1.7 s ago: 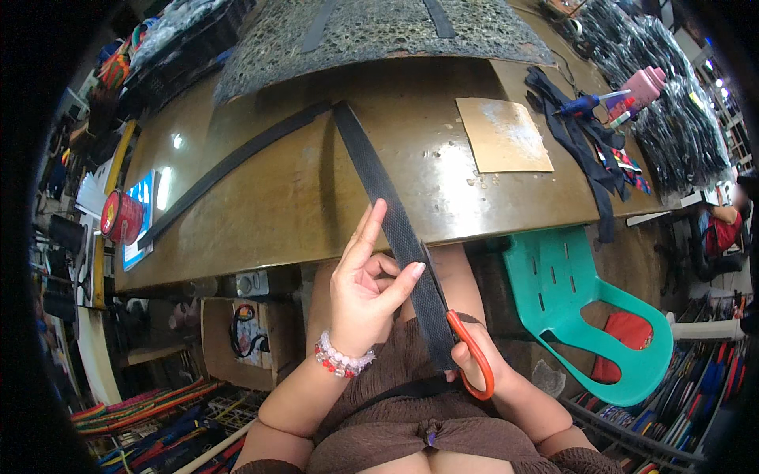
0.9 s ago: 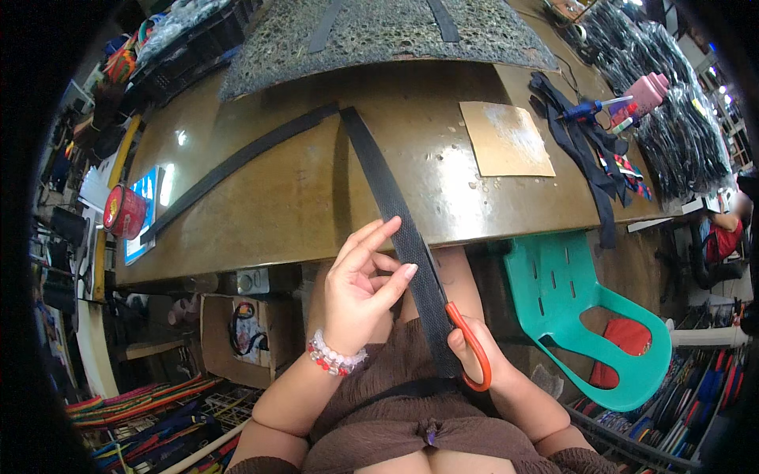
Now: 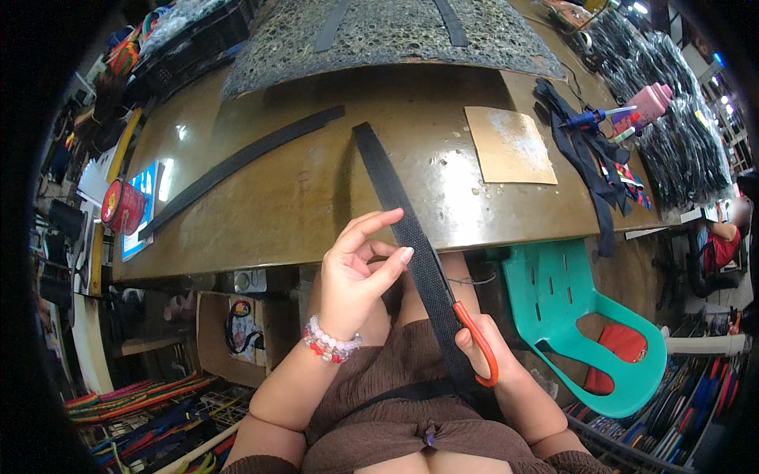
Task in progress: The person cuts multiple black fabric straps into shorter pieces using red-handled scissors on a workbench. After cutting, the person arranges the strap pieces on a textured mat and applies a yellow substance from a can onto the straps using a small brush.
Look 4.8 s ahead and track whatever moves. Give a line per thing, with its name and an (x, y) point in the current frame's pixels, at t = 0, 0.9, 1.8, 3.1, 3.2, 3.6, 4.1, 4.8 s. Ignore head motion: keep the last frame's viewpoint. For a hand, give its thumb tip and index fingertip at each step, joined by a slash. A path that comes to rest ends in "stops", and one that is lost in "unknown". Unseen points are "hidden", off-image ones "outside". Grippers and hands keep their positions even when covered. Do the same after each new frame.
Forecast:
red-handled scissors: (459, 310) (463, 299) (459, 325) (468, 321) (470, 314) (467, 307) (473, 322) (471, 306)
black woven strap: (422, 264) (429, 261) (392, 258) (394, 235) (417, 250) (426, 271) (432, 299) (439, 328)
left hand: (408, 257)/(400, 214) (410, 246)/(406, 211) (378, 252)/(371, 199) (376, 239)/(365, 166) (392, 252)/(391, 186) (401, 281)/(402, 222) (395, 273)/(398, 209) (411, 291)/(418, 247)
right hand: (456, 335)/(439, 332) (454, 322)/(439, 314) (469, 383)/(415, 323) (456, 380)/(428, 320) (462, 383)/(419, 310) (469, 381)/(404, 293) (453, 399)/(411, 313) (472, 366)/(423, 317)

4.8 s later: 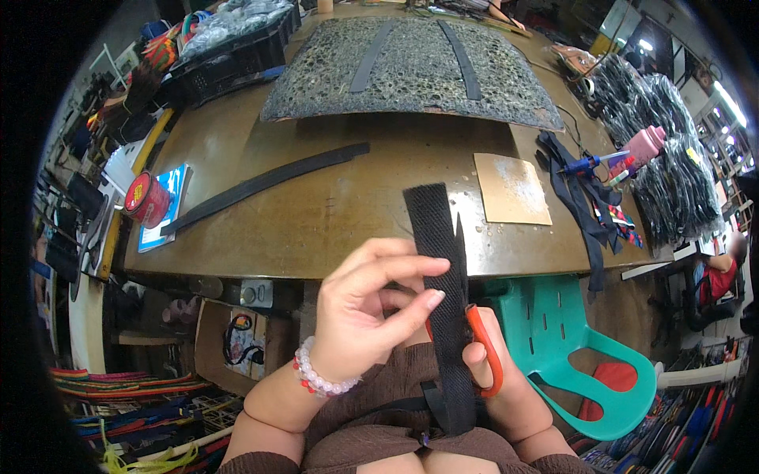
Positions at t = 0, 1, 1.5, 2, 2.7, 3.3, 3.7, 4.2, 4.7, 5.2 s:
red-handled scissors: (472, 315) (481, 321) (436, 337) (439, 338) (444, 338) (439, 331) (433, 331) (432, 333) (481, 239) (492, 212)
black woven strap: (448, 326) (368, 197) (375, 211) (376, 212) (385, 215) (383, 213) (378, 216) (380, 221) (173, 201) (267, 168)
left hand: (427, 297)/(436, 262) (384, 246)/(389, 222) (395, 278)/(391, 241) (397, 278)/(389, 240) (407, 295)/(403, 255) (392, 251)/(385, 216) (388, 256)/(380, 221) (393, 270)/(383, 228) (163, 198)/(112, 171) (297, 173)/(273, 164)
right hand: (473, 356)/(430, 327) (466, 339)/(453, 321) (436, 350)/(425, 362) (441, 356)/(429, 363) (427, 340)/(420, 355) (438, 341)/(423, 355) (424, 349)/(421, 346) (428, 341)/(417, 349) (484, 254)/(498, 241) (473, 98)/(494, 98)

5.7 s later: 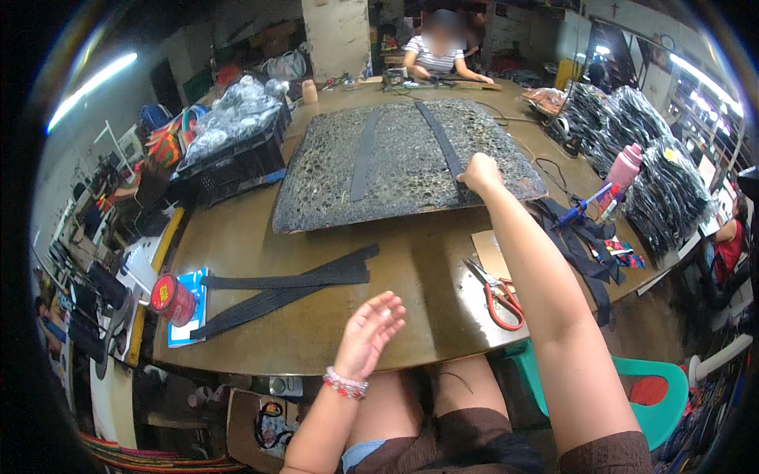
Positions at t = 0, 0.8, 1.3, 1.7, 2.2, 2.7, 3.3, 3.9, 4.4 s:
black woven strap: (441, 139) (369, 337) (399, 340) stops
smooth dark gray strip: (364, 154) (364, 154) (364, 154) (366, 140) (449, 393) (370, 336) (379, 338) (386, 335) (392, 338)
left hand: (383, 312)/(388, 294) (278, 328)/(278, 314) (358, 195)/(349, 188) (362, 182)/(355, 179) (375, 405)/(371, 387) (300, 379)/(298, 366) (306, 378)/(304, 363) (300, 376)/(300, 363) (307, 366)/(304, 356)
right hand: (459, 179)/(470, 171) (490, 317)/(485, 313) (506, 310)/(506, 299) (505, 316)/(506, 304) (408, 405)/(396, 387) (319, 343)/(325, 341) (323, 344)/(327, 335) (379, 332)/(386, 328) (377, 336)/(383, 332)

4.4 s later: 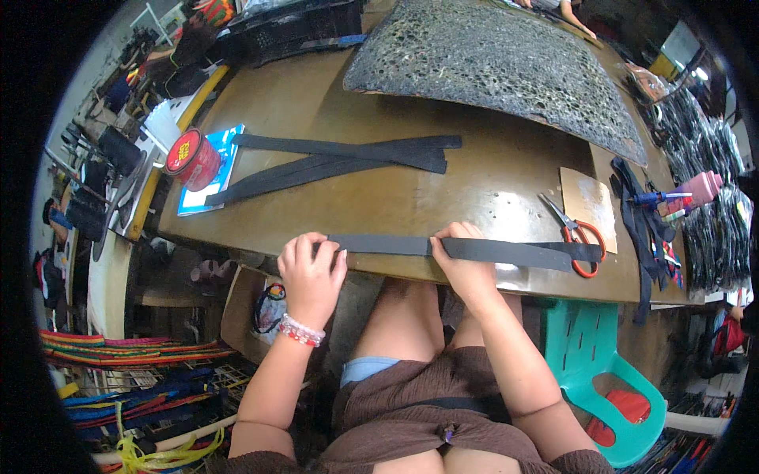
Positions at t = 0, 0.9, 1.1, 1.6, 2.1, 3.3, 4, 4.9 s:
red-handled scissors: (573, 232) (573, 232) (573, 232) (573, 232) (573, 232) (573, 232) (573, 232) (578, 305)
black woven strap: (546, 261) (546, 261) (546, 261) (392, 250) (386, 250) (461, 233) (440, 248) (464, 227)
smooth dark gray strip: (453, 248) (460, 248) (461, 248) (433, 253) (422, 252) hidden hidden hidden
left hand: (343, 256)/(344, 243) (403, 271)/(434, 247) (403, 270)/(434, 247) (452, 276)/(471, 256) (451, 276)/(481, 255) (374, 216)/(357, 212) (365, 253)/(344, 215) (474, 290)/(483, 270)
right hand: (435, 241)/(444, 238) (516, 245)/(519, 241) (513, 247)/(519, 244) (511, 241)/(511, 238) (530, 253)/(534, 250) (568, 265)/(574, 260) (545, 295)/(561, 265) (562, 307)/(569, 291)

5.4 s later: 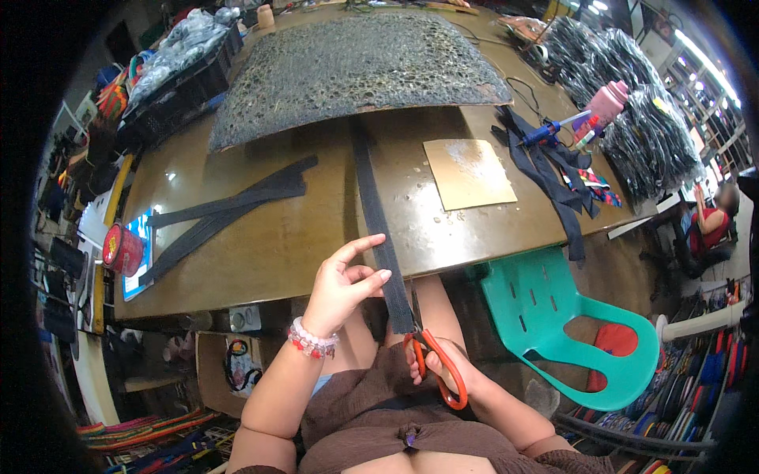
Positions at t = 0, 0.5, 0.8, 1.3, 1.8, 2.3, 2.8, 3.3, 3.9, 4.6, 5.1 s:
red-handled scissors: (425, 346) (420, 339) (423, 336) (428, 333) (432, 328) (432, 321) (432, 324) (430, 318) (433, 326) (405, 280) (398, 266)
black woven strap: (377, 225) (369, 221) (371, 225) (374, 226) (386, 235) (392, 243) (395, 254) (396, 259) (389, 255) (329, 167) (335, 159)
left hand: (388, 276)/(382, 238) (385, 271)/(374, 235) (388, 281)/(379, 242) (393, 288)/(386, 251) (404, 298)/(396, 260) (410, 316)/(405, 276) (389, 268)/(386, 242) (395, 285)/(390, 254) (389, 265)/(386, 226) (347, 213)/(336, 149) (354, 216)/(328, 144)
right hand: (418, 354)/(410, 359) (418, 341)/(414, 364) (425, 338)/(404, 355) (432, 341)/(405, 351) (440, 335)/(410, 344) (436, 327)/(413, 337) (418, 333)/(423, 345) (423, 328)/(422, 342) (423, 346)/(407, 324) (409, 320)/(375, 306) (394, 308)/(362, 286)

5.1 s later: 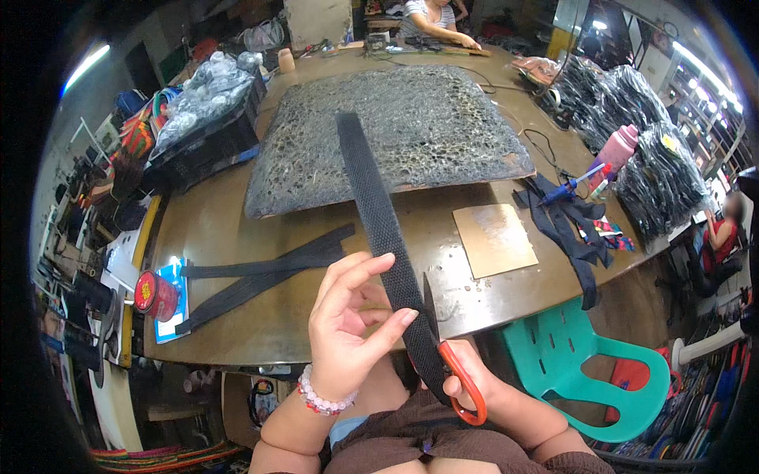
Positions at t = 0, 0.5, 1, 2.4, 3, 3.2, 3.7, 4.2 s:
red-handled scissors: (446, 352) (458, 352) (464, 346) (465, 344) (464, 353) (460, 355) (471, 351) (494, 332)
black woven strap: (394, 267) (421, 284) (418, 261) (435, 296) (435, 318) (432, 324) (449, 337) (317, 361)
left hand: (410, 314)/(388, 255) (432, 332)/(417, 278) (419, 298)/(418, 262) (433, 327)/(436, 297) (423, 313)/(419, 286) (421, 320)/(416, 291) (433, 338)/(435, 305) (282, 400)/(264, 360)
right hand: (446, 388)/(410, 360) (457, 384)/(425, 368) (466, 375)/(442, 362) (470, 373)/(439, 360) (461, 382)/(443, 367) (461, 385)/(446, 373) (467, 380)/(451, 368) (481, 337)/(503, 341)

